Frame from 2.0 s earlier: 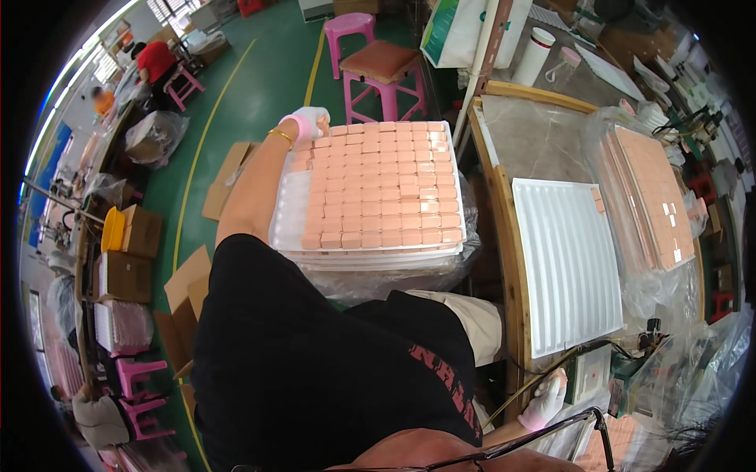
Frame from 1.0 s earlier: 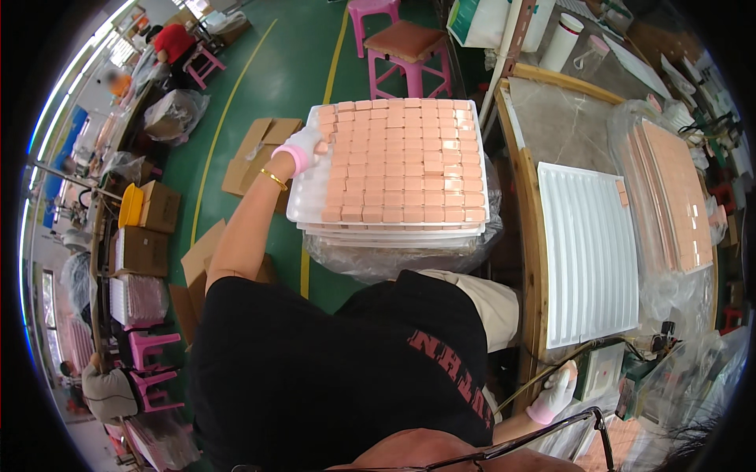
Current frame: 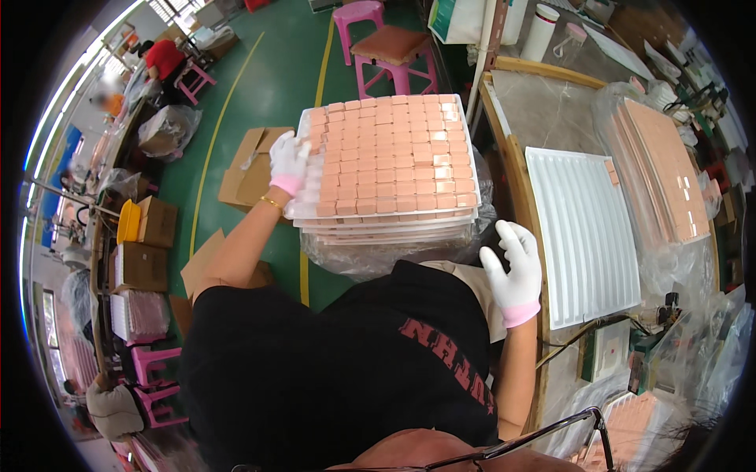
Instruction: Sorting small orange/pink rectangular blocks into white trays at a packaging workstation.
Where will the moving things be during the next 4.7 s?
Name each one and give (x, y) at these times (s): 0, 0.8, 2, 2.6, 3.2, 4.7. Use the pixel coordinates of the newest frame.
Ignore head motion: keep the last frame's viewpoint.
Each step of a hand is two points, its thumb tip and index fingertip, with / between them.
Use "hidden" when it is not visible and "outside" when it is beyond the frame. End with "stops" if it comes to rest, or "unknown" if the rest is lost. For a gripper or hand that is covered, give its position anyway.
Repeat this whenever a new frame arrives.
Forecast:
small group of pink blocks: (613, 172) (613, 172) hidden (608, 203) (585, 347) (583, 332)
bunch of pink blocks: hidden hidden hidden outside (599, 366) (602, 367)
left hand: (307, 146)/(300, 141) (566, 162)/(570, 142) (600, 154)/(600, 137) (608, 184)/(606, 189) (603, 347)/(585, 351) (602, 325)/(592, 340)
right hand: (487, 253)/(501, 224) (555, 431)/(568, 401) outside outside (593, 369)/(607, 362) (597, 370)/(600, 371)

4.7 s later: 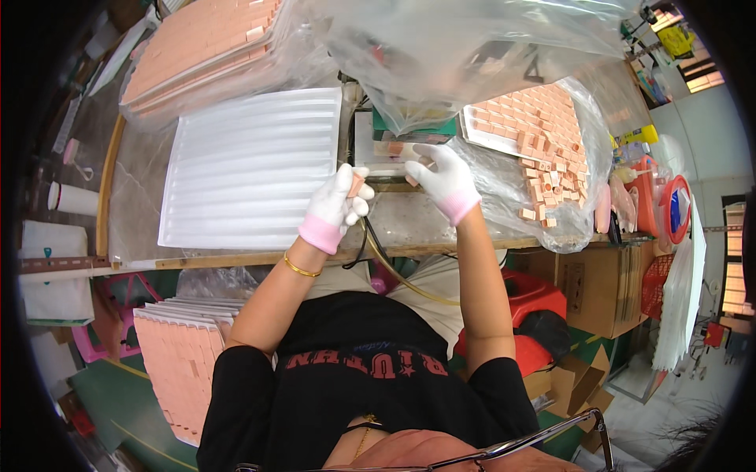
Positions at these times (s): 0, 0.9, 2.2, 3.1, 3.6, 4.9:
small group of pink blocks: (356, 185) (375, 146) (384, 148) (384, 148) (384, 148) hidden
small pink block: hidden hidden hidden (510, 183) (404, 191) hidden
left hand: (346, 166)/(367, 172) (364, 157)/(370, 149) (400, 72)/(407, 54) (266, 39)/(248, 20) (378, 194)/(379, 164) (417, 218)/(426, 208)
right hand: (408, 165)/(414, 154) (405, 155)/(417, 143) (547, 188)/(557, 182) (507, 189)/(517, 172) (409, 211)/(406, 174) (410, 212)/(387, 187)

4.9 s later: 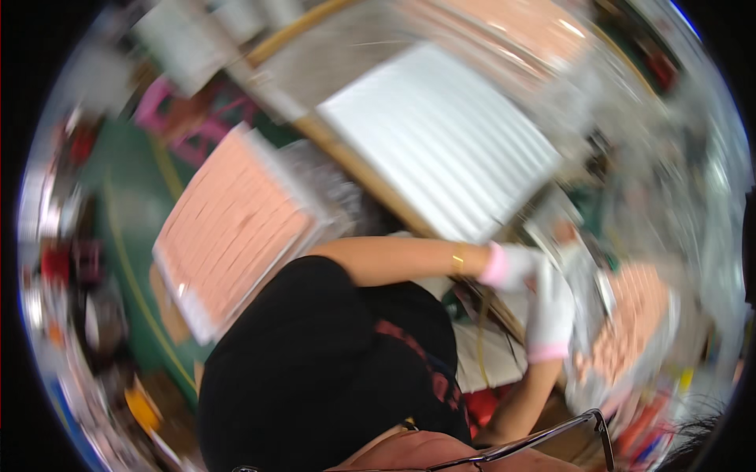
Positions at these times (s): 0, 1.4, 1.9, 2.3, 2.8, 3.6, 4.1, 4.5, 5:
handful of pink blocks: hidden (557, 225) (521, 179) (539, 204) (541, 211) (492, 226) (189, 305) (196, 296) (195, 311)
small pink block: hidden (570, 250) (573, 271) (565, 240) (562, 237) (553, 253) (524, 265) stops
left hand: (529, 294)/(541, 292) (559, 233)/(573, 205) (524, 193)/(527, 172) (537, 216)/(541, 198) (535, 222)/(545, 206) (478, 244)/(494, 233) (190, 311)/(189, 299) (195, 302)/(197, 292) (207, 314)/(196, 300)
right hand: (535, 286)/(541, 257) (564, 244)/(569, 242) (561, 261)/(581, 259) (554, 232)/(562, 232) (556, 235)/(563, 234) (542, 260)/(555, 248) (518, 274)/(523, 260) stops

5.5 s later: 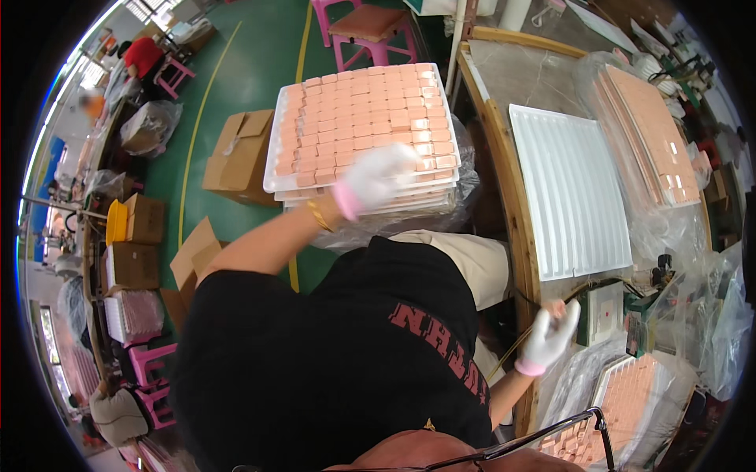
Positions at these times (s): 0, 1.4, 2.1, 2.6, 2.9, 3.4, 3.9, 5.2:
empty white ribbed tray: (574, 189) (574, 189) (569, 189) (443, 76) (355, 108) (360, 128) (340, 103) (340, 103)
left hand: (403, 181)/(412, 166) (463, 228)/(478, 194) (533, 102)/(530, 96) (327, 52)/(331, 45) (267, 91)/(269, 99) (274, 104)/(262, 102) (427, 222)/(439, 214) (412, 218)/(437, 195)
right hand: (544, 312)/(569, 302) (534, 246)/(549, 245) (540, 267)/(567, 271) (529, 171)/(527, 149) (447, 152)/(437, 135) (454, 171)/(444, 152) (560, 333)/(573, 323) (554, 350)/(564, 345)

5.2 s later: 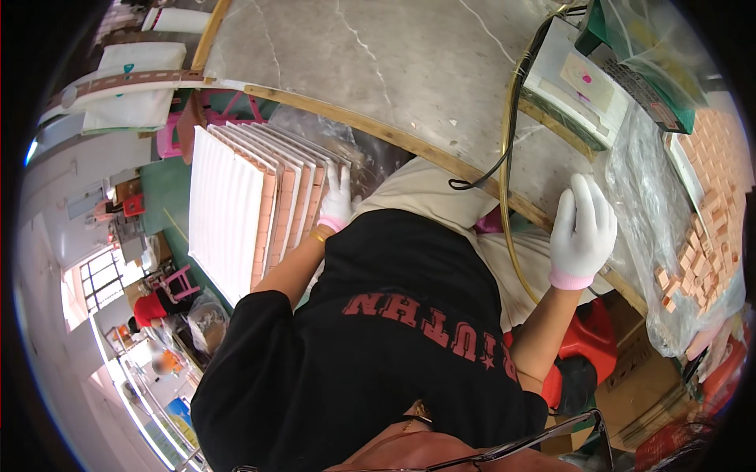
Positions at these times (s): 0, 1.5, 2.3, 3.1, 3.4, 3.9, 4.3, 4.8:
left hand: (356, 197)/(343, 164) (353, 190)/(319, 154) outside unknown

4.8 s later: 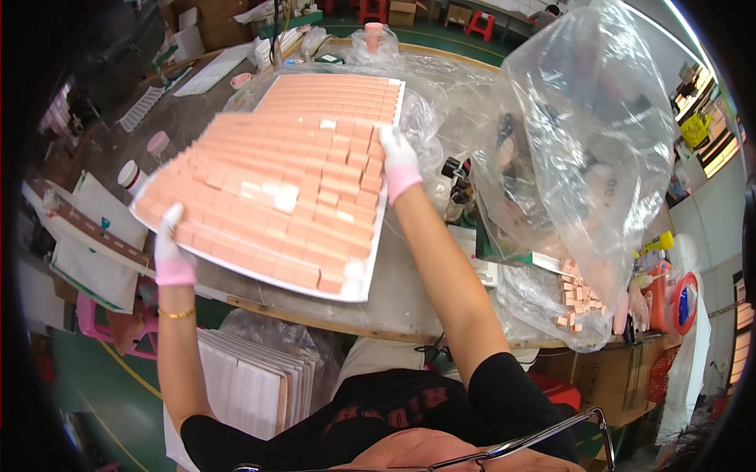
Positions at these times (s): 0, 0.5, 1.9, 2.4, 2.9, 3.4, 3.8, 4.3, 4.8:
white tray full of pink blocks: (274, 198) (326, 242) (333, 244) stops
small pink block: hidden hidden (400, 202) (417, 222) (467, 283) (470, 275) (471, 269) (474, 261) (474, 261)
small pink block: hidden hidden (520, 273) (469, 285) (483, 282) hidden hidden hidden hidden
small pink block: hidden hidden hidden hidden hidden hidden (395, 208) (482, 289) (472, 288)
small pink block: hidden hidden hidden hidden hidden hidden hidden (511, 299) (484, 288)
left hand: (181, 206)/(178, 189) (255, 252)/(258, 241) (404, 220)/(402, 206) (412, 227)/(415, 210) (464, 292)/(467, 270) (414, 228)/(417, 215) (398, 218)/(396, 204) (477, 299)/(482, 278) (470, 301)/(474, 267)
right hand: (387, 128)/(380, 125) (412, 186)/(405, 187) (516, 280)/(521, 265) (475, 286)/(473, 273) (484, 287)/(487, 269) (472, 260)/(483, 251) (547, 289)/(555, 282) (509, 310)/(514, 292) (477, 301)/(481, 284)

